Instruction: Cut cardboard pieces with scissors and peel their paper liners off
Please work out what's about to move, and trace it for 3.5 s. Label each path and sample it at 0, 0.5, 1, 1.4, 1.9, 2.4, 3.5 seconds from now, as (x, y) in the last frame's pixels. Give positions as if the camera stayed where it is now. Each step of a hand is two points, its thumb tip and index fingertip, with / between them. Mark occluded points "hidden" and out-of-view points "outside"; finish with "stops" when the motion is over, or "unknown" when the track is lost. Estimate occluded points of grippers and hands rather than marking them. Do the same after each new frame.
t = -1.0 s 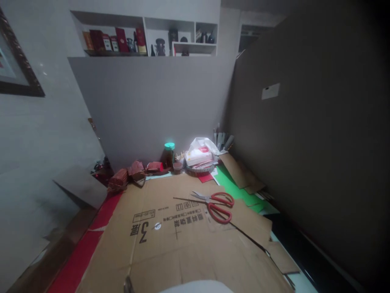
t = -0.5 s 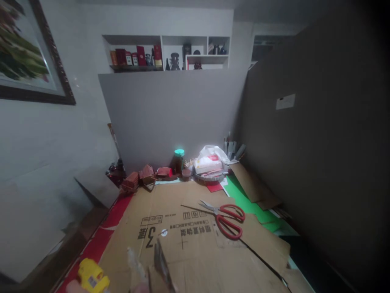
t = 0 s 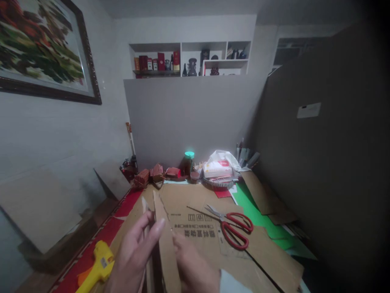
folded brown cardboard piece: (160, 244) (191, 240) (199, 237) (201, 231) (199, 235) (201, 221) (196, 219)
left hand: (165, 216)/(164, 209) (188, 211)/(184, 207) (193, 214)/(192, 213) (193, 218)/(190, 210) (195, 226)/(195, 217) (179, 206)/(177, 202) (195, 217)/(198, 214)

